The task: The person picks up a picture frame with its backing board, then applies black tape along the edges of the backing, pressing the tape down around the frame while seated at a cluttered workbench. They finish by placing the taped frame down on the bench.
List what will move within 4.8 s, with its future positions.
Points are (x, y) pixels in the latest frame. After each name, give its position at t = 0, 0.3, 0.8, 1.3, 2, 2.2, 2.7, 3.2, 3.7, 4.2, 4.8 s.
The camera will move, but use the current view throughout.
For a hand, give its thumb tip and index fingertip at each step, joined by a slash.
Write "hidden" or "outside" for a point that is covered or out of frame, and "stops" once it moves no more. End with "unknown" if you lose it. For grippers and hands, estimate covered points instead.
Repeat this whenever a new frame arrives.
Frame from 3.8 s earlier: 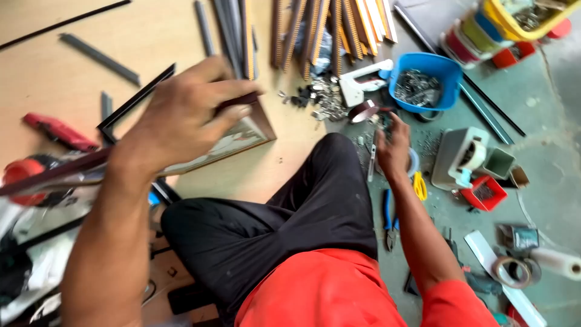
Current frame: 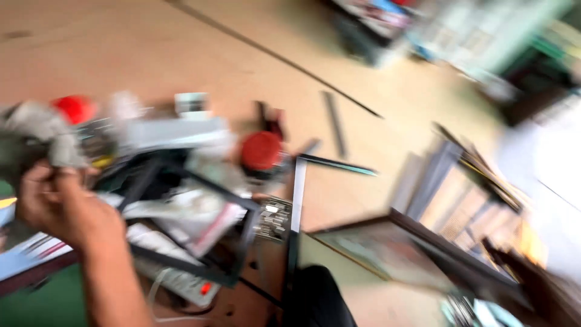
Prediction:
maroon picture frame with backing board: (418, 259) (418, 259) (468, 274) outside outside outside outside outside outside outside outside
grey cloth rag: (45, 136) outside outside outside outside outside outside outside outside outside outside
left hand: (85, 174)/(82, 168) (534, 316)/(557, 312) (444, 217)/(439, 212) outside outside outside outside outside outside outside/(378, 314) (430, 319)/(434, 299)

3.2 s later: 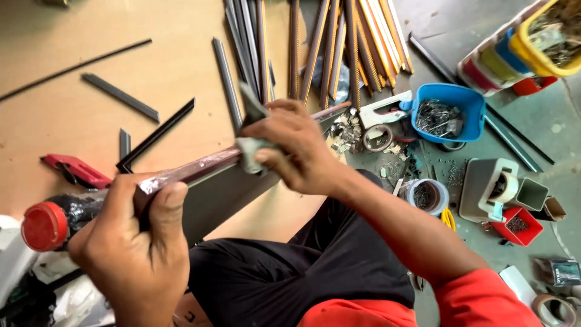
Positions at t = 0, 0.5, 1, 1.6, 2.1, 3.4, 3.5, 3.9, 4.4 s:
maroon picture frame with backing board: (227, 182) (221, 212) (193, 239) (249, 166) (330, 204) (266, 177) (262, 175) (253, 179) (280, 159)
grey cloth rag: (252, 141) (317, 134) (335, 127) (413, 3) (176, 191) (363, 51) (353, 34) (374, 148) (398, 182)
left hand: (177, 174)/(161, 186) (136, 272)/(141, 246) outside/(99, 300) (133, 258)/(117, 247) (217, 209)/(197, 185) (177, 234)/(161, 212) (177, 243)/(165, 220) (167, 241)/(162, 225) (181, 241)/(167, 229)
right hand: (253, 155)/(242, 137) (324, 142)/(312, 130) (338, 134)/(330, 126) (403, 27)/(397, 7) (187, 216)/(166, 166) (370, 59)/(365, 57) (353, 28)/(349, 29) (375, 145)/(370, 142) (402, 186)/(394, 177)

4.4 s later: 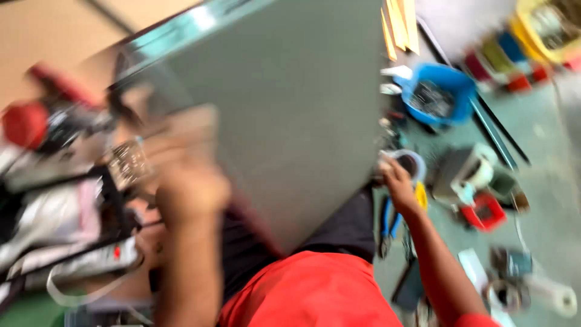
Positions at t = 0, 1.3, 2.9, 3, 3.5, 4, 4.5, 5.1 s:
maroon picture frame with backing board: (272, 118) (238, 181) (226, 161) (228, 161) (228, 157) (230, 175) stops
grey cloth rag: (381, 168) (401, 156) (402, 243) (402, 243) (402, 243) hidden hidden hidden
black tape roll: (458, 124) (458, 124) (458, 124) (421, 60) (430, 79) (324, 205) (319, 230) (312, 243)
right hand: (384, 170)/(378, 162) (410, 153)/(406, 150) (441, 87)/(446, 83) (436, 111)/(438, 107) (445, 127)/(446, 127) (340, 193)/(340, 193) (294, 183)/(286, 198) (291, 189)/(278, 195)

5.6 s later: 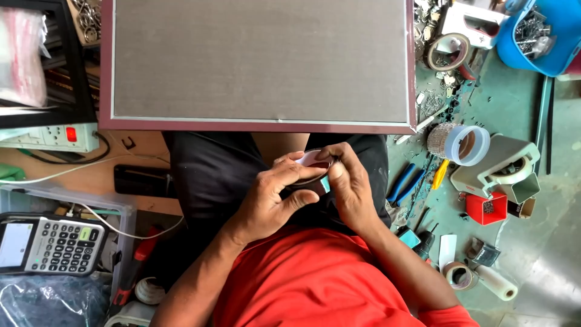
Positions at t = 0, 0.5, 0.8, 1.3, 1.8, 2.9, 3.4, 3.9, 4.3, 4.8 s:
black tape roll: (311, 173) (314, 178) (300, 164) (328, 193) (331, 195) (297, 157) (301, 157) (296, 159) (392, 158) (471, 112)
left hand: (317, 200)/(323, 172) (303, 188)/(317, 175) (300, 188)/(305, 172) (309, 218)/(326, 196) (318, 217)/(326, 218) (314, 186)/(312, 163) (315, 189)/(314, 159) (303, 175)/(299, 169) (134, 120)/(132, 135) (108, 115)/(107, 124)
right hand: (333, 166)/(323, 158) (348, 175)/(322, 172) (318, 194)/(323, 175) (371, 145)/(331, 161) (365, 144)/(336, 163) (333, 173)/(333, 159) (335, 184)/(335, 177) (311, 190)/(324, 160) (394, 179)/(398, 151) (466, 115)/(480, 93)

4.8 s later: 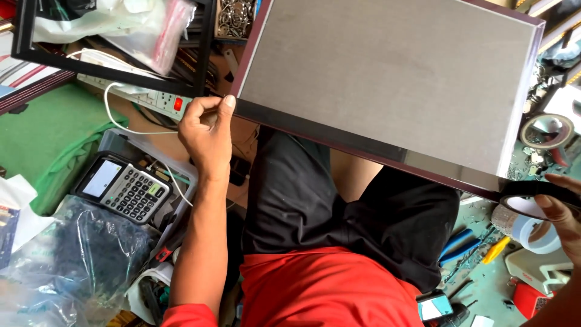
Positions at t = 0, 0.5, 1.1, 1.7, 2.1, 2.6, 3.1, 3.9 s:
maroon picture frame with backing board: (386, 82) (386, 82) (380, 76) (375, 78) (381, 75) (377, 68) (385, 71) (390, 66)
black tape roll: (537, 198) (540, 214) (530, 209) (528, 201) (525, 191) (512, 185) stops
left hand: (230, 98)/(225, 104) (237, 103)/(231, 102) (235, 94)/(239, 92) (231, 97)/(236, 101) (245, 101)/(245, 105) (226, 91)/(240, 99) (202, 94)/(252, 88) (198, 95)/(240, 81)
right hand: (533, 200)/(549, 184) (520, 210)/(537, 194) (518, 209)/(527, 191) (514, 200)/(520, 183) (512, 194)/(516, 179) (368, 182)/(414, 145) (251, 143)/(258, 92) (236, 113)/(227, 104)

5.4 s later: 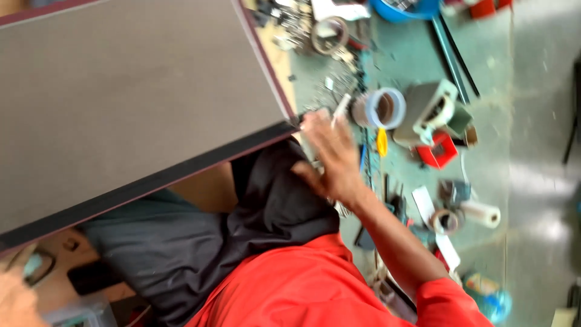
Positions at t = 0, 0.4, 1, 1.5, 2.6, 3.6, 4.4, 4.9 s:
black tape roll: (309, 120) (309, 120) (320, 118) (331, 111) (290, 110) hidden hidden (319, 84)
thin white cutter knife: (341, 107) (341, 107) (346, 112) (374, 152) hidden hidden hidden hidden
right hand: (294, 165)/(308, 126) (334, 183)/(343, 182) (335, 114)/(354, 106) (392, 158)/(391, 148) (322, 133)/(355, 96) unknown

